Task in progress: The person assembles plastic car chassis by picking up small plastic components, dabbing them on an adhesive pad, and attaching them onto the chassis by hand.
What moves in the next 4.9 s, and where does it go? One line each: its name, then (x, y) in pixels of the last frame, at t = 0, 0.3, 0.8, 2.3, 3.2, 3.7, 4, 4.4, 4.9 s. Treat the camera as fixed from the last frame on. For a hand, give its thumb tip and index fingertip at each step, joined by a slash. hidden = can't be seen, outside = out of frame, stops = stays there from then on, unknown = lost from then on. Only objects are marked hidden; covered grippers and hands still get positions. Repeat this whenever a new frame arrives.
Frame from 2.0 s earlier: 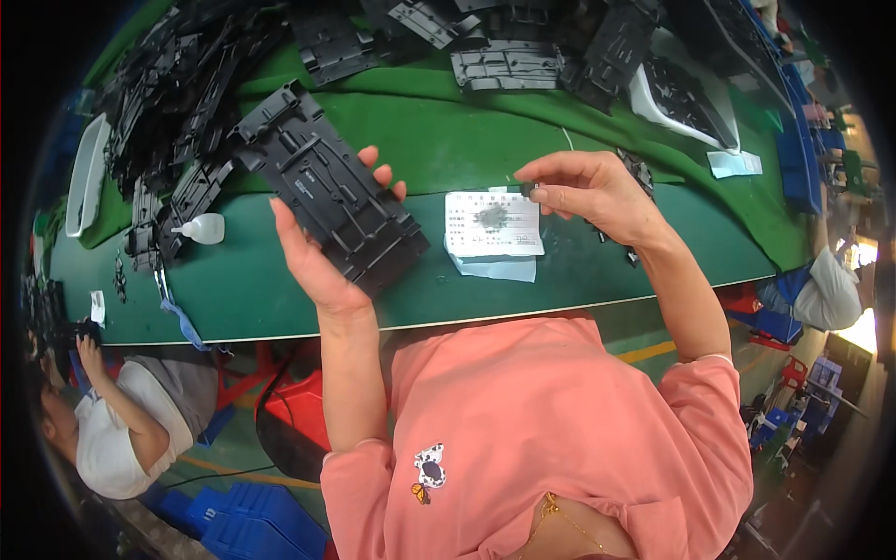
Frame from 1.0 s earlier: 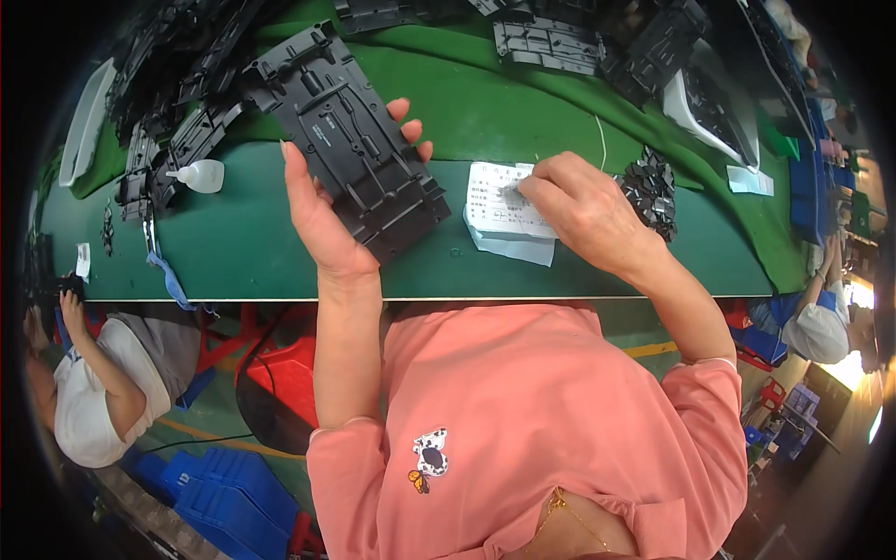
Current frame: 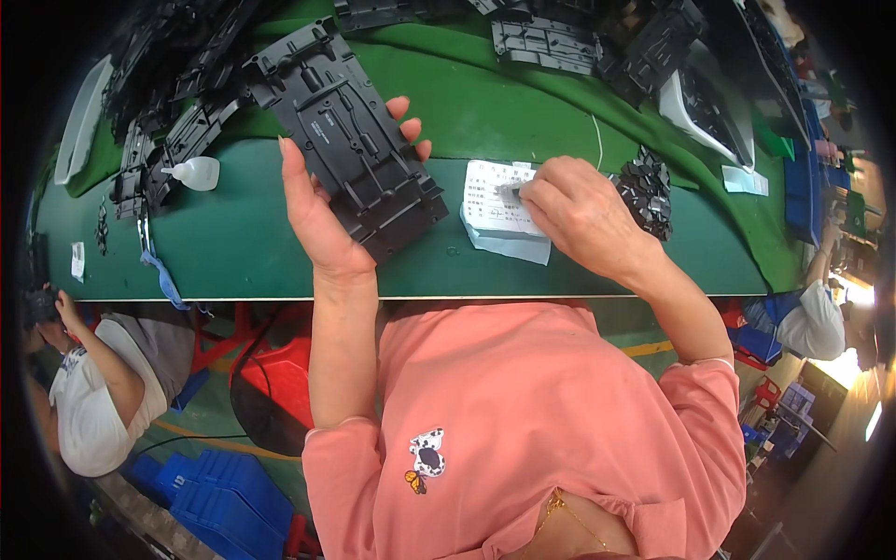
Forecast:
black plastic car chassis: (348, 140) (349, 140) (347, 141) (359, 148) (396, 129) (399, 126) (400, 127) (385, 118) (382, 118)
small black plastic component: (517, 192) (519, 202) (529, 201) (513, 201) (435, 262) (430, 260) (424, 259) (423, 256) (438, 263)
right hand: (540, 202)/(543, 199) (539, 208)/(540, 201) (538, 197)/(546, 207) (523, 200)/(529, 205) (476, 272)/(464, 257) (476, 280)/(459, 260) (473, 282)/(456, 261) (475, 273)/(460, 252) (461, 264)/(465, 288)

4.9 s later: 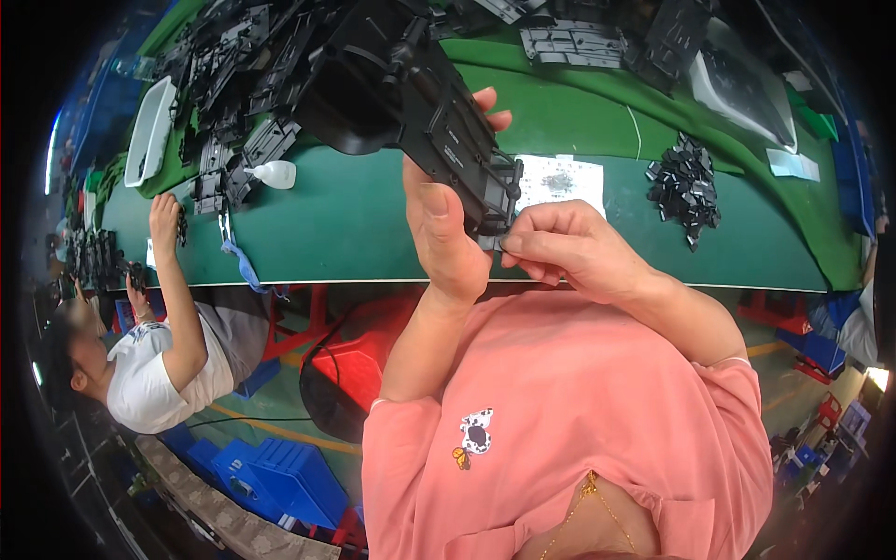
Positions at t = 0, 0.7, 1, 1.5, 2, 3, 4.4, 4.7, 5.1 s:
black plastic car chassis: (427, 119) (352, 164) (374, 155) (343, 128) hidden hidden hidden hidden hidden
black plastic car chassis: (672, 39) (672, 39) (672, 39) (672, 39) (672, 39) (671, 27) (466, 132) (400, 134) (419, 138)
left hand: (428, 191)/(447, 91) (308, 188)/(372, 117) (309, 188)/(370, 107) (276, 141)/(341, 75) (157, 78)/(186, 78) (649, 25)/(633, 18) (364, 136)/(433, 77) (324, 142)/(382, 89) (345, 140)/(409, 98)
right hand: (510, 243)/(515, 265) (479, 357)/(467, 368) (493, 475)/(457, 442) (668, 391)/(589, 332) (700, 237)/(668, 221) (668, 258)/(672, 245) (532, 214)/(512, 171) (591, 265)/(575, 251) (700, 168)/(698, 159)

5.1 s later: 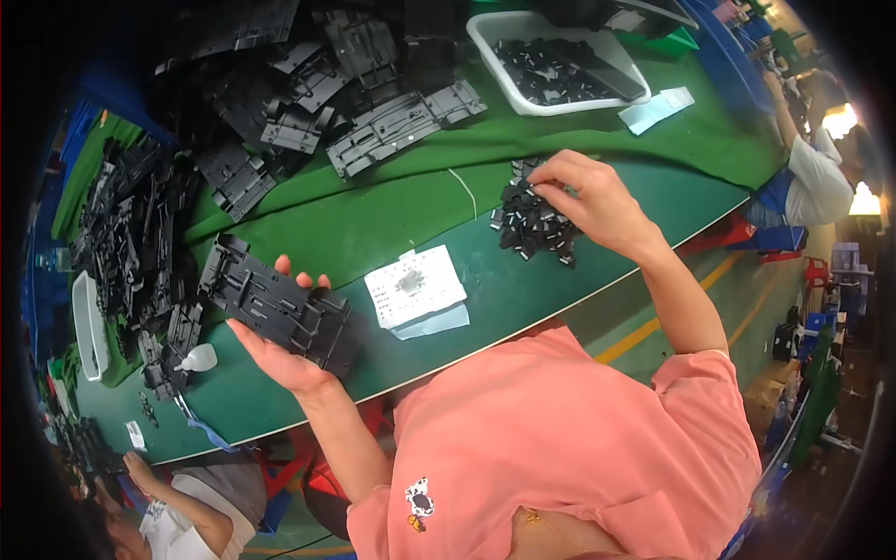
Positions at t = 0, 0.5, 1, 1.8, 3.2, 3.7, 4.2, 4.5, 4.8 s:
black plastic car chassis: (280, 304) (282, 306) (282, 304) (292, 314) (281, 315) (267, 279) (274, 285) stops
small black plastic component: hidden hidden (518, 191) (544, 224) (463, 273) (405, 271) (413, 277) (412, 271) (416, 264)
left hand: (232, 322)/(263, 262) (233, 323)/(257, 263) (235, 322)/(260, 261) (231, 309)/(256, 252) (226, 304)/(252, 250) (215, 262)/(258, 200) (222, 265)/(267, 209) unknown
right hand: (545, 186)/(541, 177) (526, 198)/(525, 185) (529, 195)/(527, 183) (558, 222)/(544, 206) (477, 273)/(467, 262) (420, 267)/(412, 264) (436, 274)/(426, 274) (432, 265)/(421, 264) (432, 261)/(425, 253)

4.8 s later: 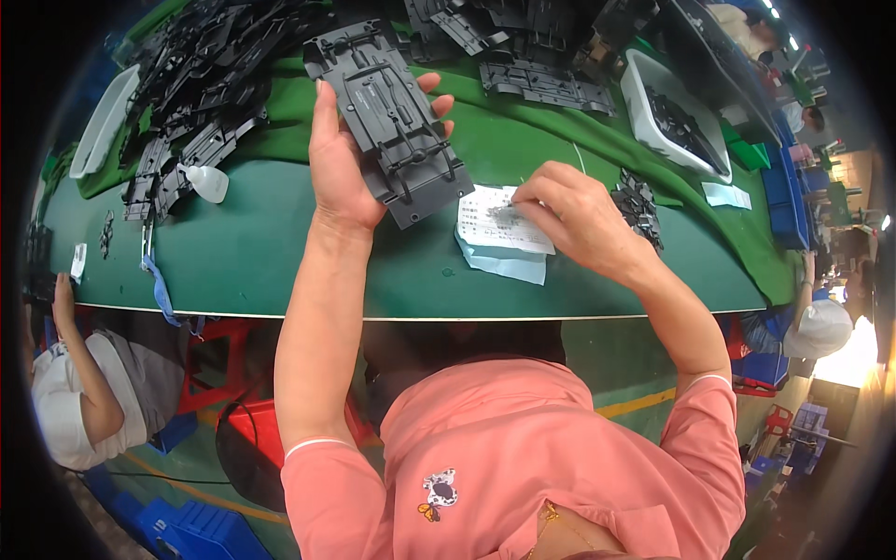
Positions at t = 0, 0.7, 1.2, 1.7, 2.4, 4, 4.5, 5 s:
black plastic car chassis: (389, 123) (388, 125) (389, 125) (397, 127) (402, 128) (388, 116) (393, 119) (360, 124)
small black plastic component: (511, 206) (514, 213) (509, 205) (504, 212) (479, 199) (488, 210) (475, 210) hidden
left hand: (325, 87)/(412, 66) (323, 91)/(409, 72) (322, 89)/(408, 70) (328, 94)/(426, 80) (334, 92)/(437, 82) (277, 113)/(414, 67) (271, 127)/(418, 67) (284, 98)/(372, 63)
right hand: (529, 210)/(526, 200) (525, 211)/(528, 211) (524, 206)/(529, 205) (521, 216)/(519, 209) (505, 218)/(501, 202) (504, 222)/(500, 222) (485, 211)/(472, 241) (633, 178)/(628, 168)

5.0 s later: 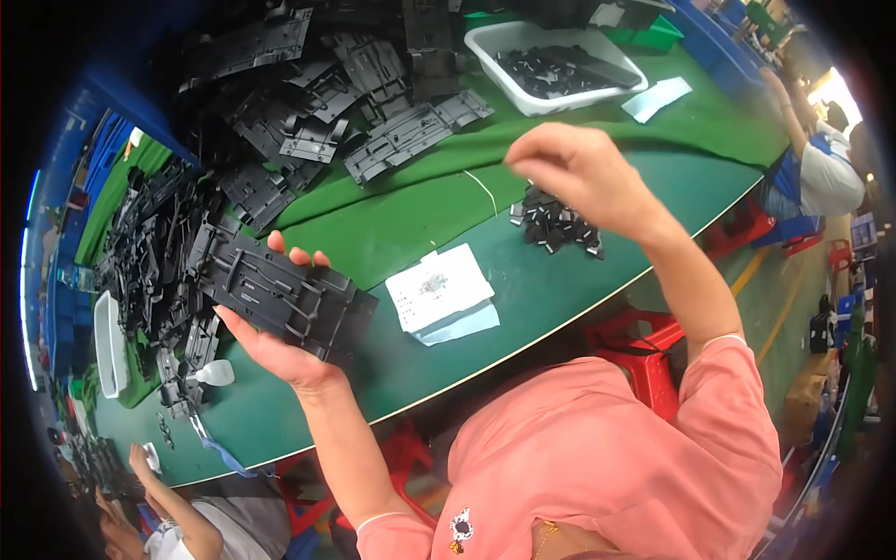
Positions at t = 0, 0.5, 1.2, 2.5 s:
black plastic car chassis: (280, 291) (289, 282) (285, 292) (299, 277)
left hand: (219, 312)/(257, 240) (227, 298)/(269, 234) (219, 312)/(265, 234) (235, 292)/(284, 227)
right hand: (524, 174)/(515, 166) (539, 162)/(535, 154) (553, 134)/(551, 137) (461, 269)/(451, 267)

